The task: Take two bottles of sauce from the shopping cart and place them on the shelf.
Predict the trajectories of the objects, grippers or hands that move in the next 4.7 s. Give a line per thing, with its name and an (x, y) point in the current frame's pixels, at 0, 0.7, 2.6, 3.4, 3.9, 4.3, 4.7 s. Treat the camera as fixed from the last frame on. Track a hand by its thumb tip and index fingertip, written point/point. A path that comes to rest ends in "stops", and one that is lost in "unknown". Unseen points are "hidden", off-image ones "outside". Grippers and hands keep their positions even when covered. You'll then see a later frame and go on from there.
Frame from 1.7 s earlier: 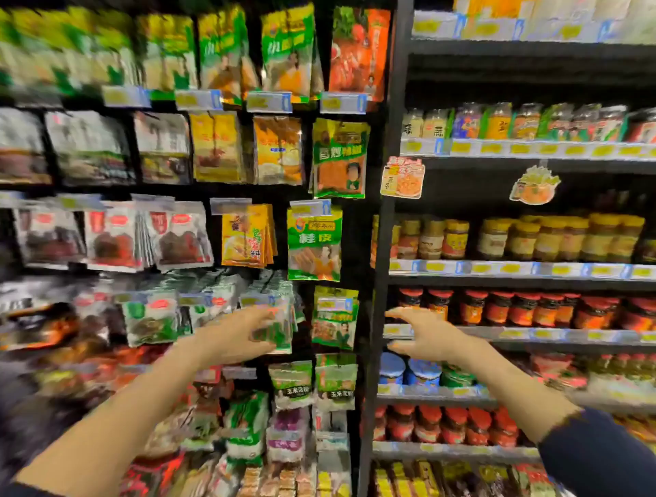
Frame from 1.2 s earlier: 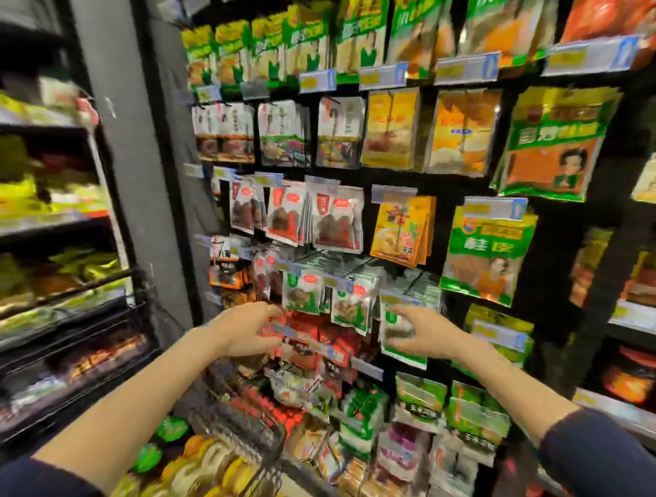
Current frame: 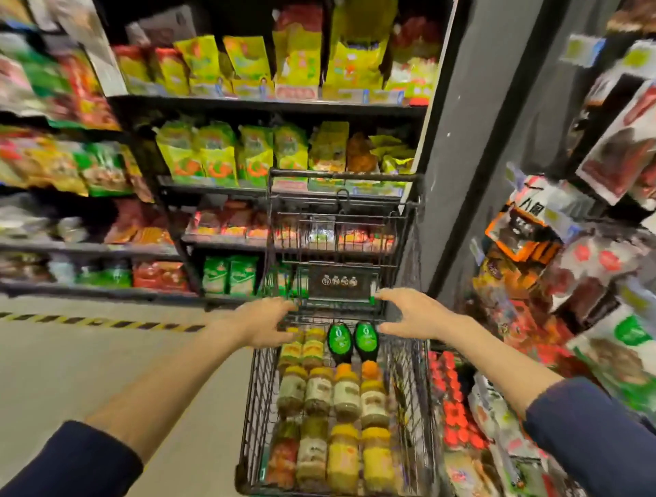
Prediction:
gold-lidded jar with red label: (283, 454) (283, 454) (288, 400) (291, 357) (359, 276) (535, 356) hidden
gold-lidded jar with cream label: (313, 453) (313, 453) hidden (326, 369) (433, 302) outside hidden
left hand: (301, 332)/(298, 299) (298, 439)/(290, 420) (301, 416)/(285, 392) (302, 381)/(289, 347) (369, 318)/(350, 257) (545, 485)/(529, 287) unknown
right hand: (375, 325)/(371, 290) (323, 420)/(324, 396) (299, 452)/(310, 441) (321, 390)/(328, 362) (421, 341)/(434, 280) outside unknown

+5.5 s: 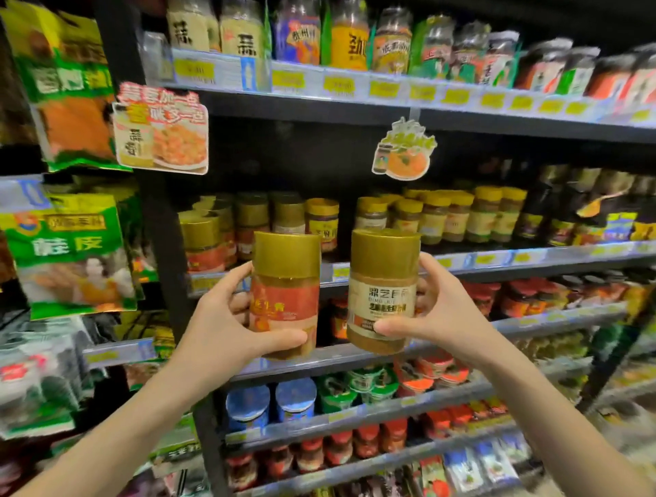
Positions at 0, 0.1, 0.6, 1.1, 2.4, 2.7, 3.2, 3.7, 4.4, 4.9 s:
gold-lidded jar with red label: (285, 295) (288, 279) (265, 221) (257, 234) (252, 243) stops
gold-lidded jar with cream label: (382, 291) (375, 276) (328, 221) (313, 222) (307, 230) (299, 232) (296, 239) stops
left hand: (310, 343)/(266, 253) (307, 323)/(269, 241) (289, 250)/(247, 198) (277, 258)/(245, 225) (273, 259)/(231, 237) (268, 264)/(238, 230) (249, 294)/(237, 288) (242, 294)/(239, 292) (240, 287)/(255, 260) (184, 396)/(183, 340)
right hand: (375, 330)/(383, 257) (368, 312)/(375, 246) (321, 249)/(330, 201) (309, 247)/(316, 203) (300, 252)/(310, 208) (293, 255)/(302, 211) (291, 261)/(297, 218) (290, 268)/(292, 225) (312, 262)/(313, 225) (333, 334)/(309, 289)

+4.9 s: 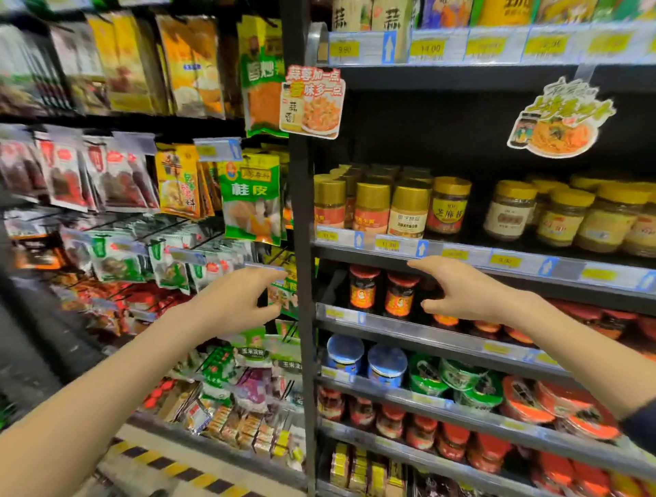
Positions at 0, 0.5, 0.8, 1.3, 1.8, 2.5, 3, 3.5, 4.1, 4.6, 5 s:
yellow-lidded jar with yellow label: hidden (60, 460) (60, 460) (60, 460) (60, 460) (60, 460) (58, 461) (70, 468) (28, 467) outside outside
left hand: (288, 301)/(297, 265) (5, 378)/(15, 324) outside outside outside (48, 490)/outside (16, 493)/outside outside outside outside outside
right hand: (419, 302)/(408, 257) (186, 316)/(171, 275) (17, 348)/outside outside outside (30, 462)/(28, 451) (49, 469)/(56, 454) (59, 480)/(73, 457) (5, 483)/(34, 470) outside outside

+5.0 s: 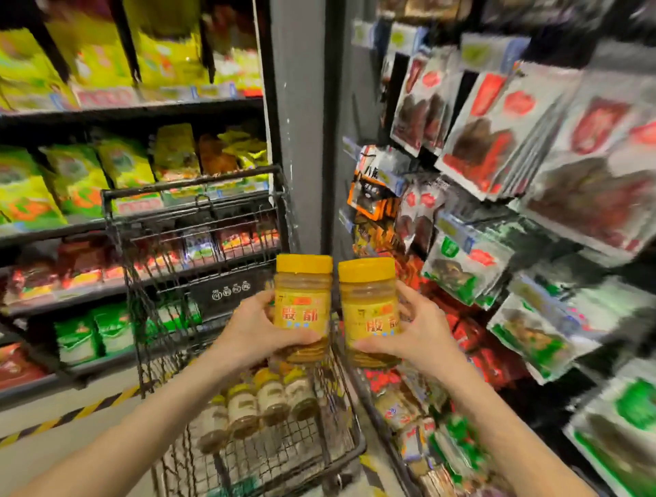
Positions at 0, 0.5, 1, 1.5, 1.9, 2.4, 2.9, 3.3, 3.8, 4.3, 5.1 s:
yellow-lidded jar with yellow label: (302, 307) (508, 373) hidden hidden hidden hidden hidden hidden hidden hidden hidden
yellow-lidded jar with yellow label: (370, 312) outside hidden hidden hidden hidden hidden hidden hidden hidden hidden
left hand: (313, 342)/(299, 308) outside/(499, 340) unknown
right hand: (350, 352)/(370, 286) outside unknown

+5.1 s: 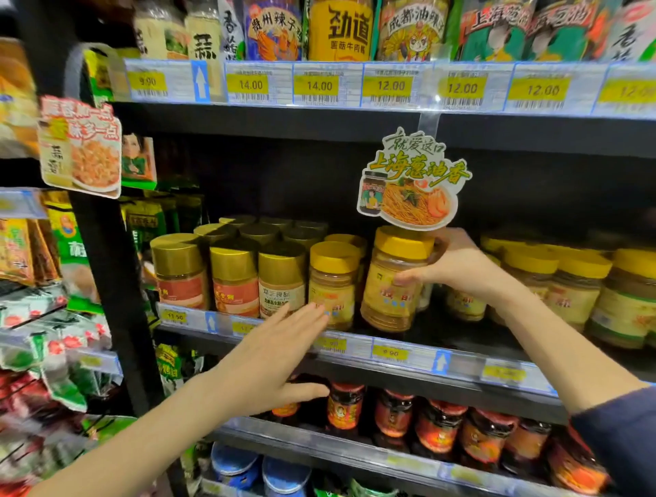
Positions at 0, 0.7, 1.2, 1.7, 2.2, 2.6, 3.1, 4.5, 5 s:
yellow-lidded jar with yellow label: (397, 279) (385, 295) (386, 293) (385, 288) (385, 288) hidden hidden hidden hidden
left hand: (334, 385)/(330, 310) (319, 405)/(314, 330) (316, 400)/(317, 328) (246, 407)/(274, 343) outside outside outside outside outside
right hand: (394, 277)/(392, 237) (383, 301)/(381, 248) (384, 307)/(388, 243) (402, 381)/(402, 317) outside/(80, 425) outside outside outside outside

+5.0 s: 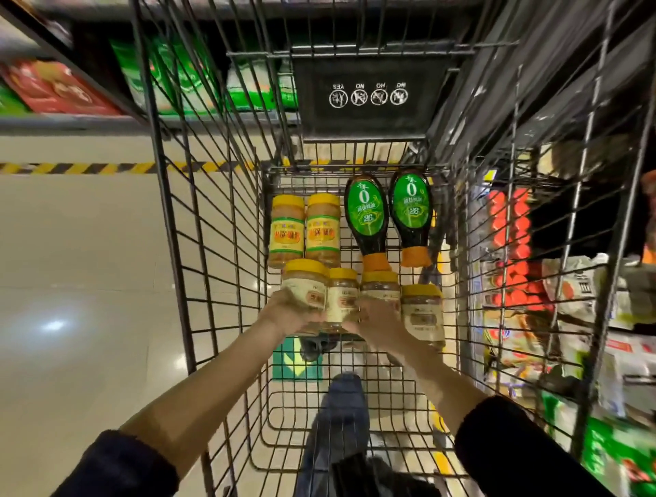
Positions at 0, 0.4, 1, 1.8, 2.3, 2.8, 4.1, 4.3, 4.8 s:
sesame paste jar with pale label: (303, 295) (302, 287) (234, 295) hidden hidden hidden hidden hidden hidden
sesame paste jar with pale label: (341, 298) (343, 296) (321, 299) (498, 383) hidden hidden hidden hidden hidden
left hand: (330, 325)/(325, 302) (332, 323)/(327, 294) (240, 350)/(270, 299) unknown
right hand: (343, 324)/(344, 315) (320, 314)/(336, 311) (305, 316)/(323, 305) outside/(486, 407) unknown

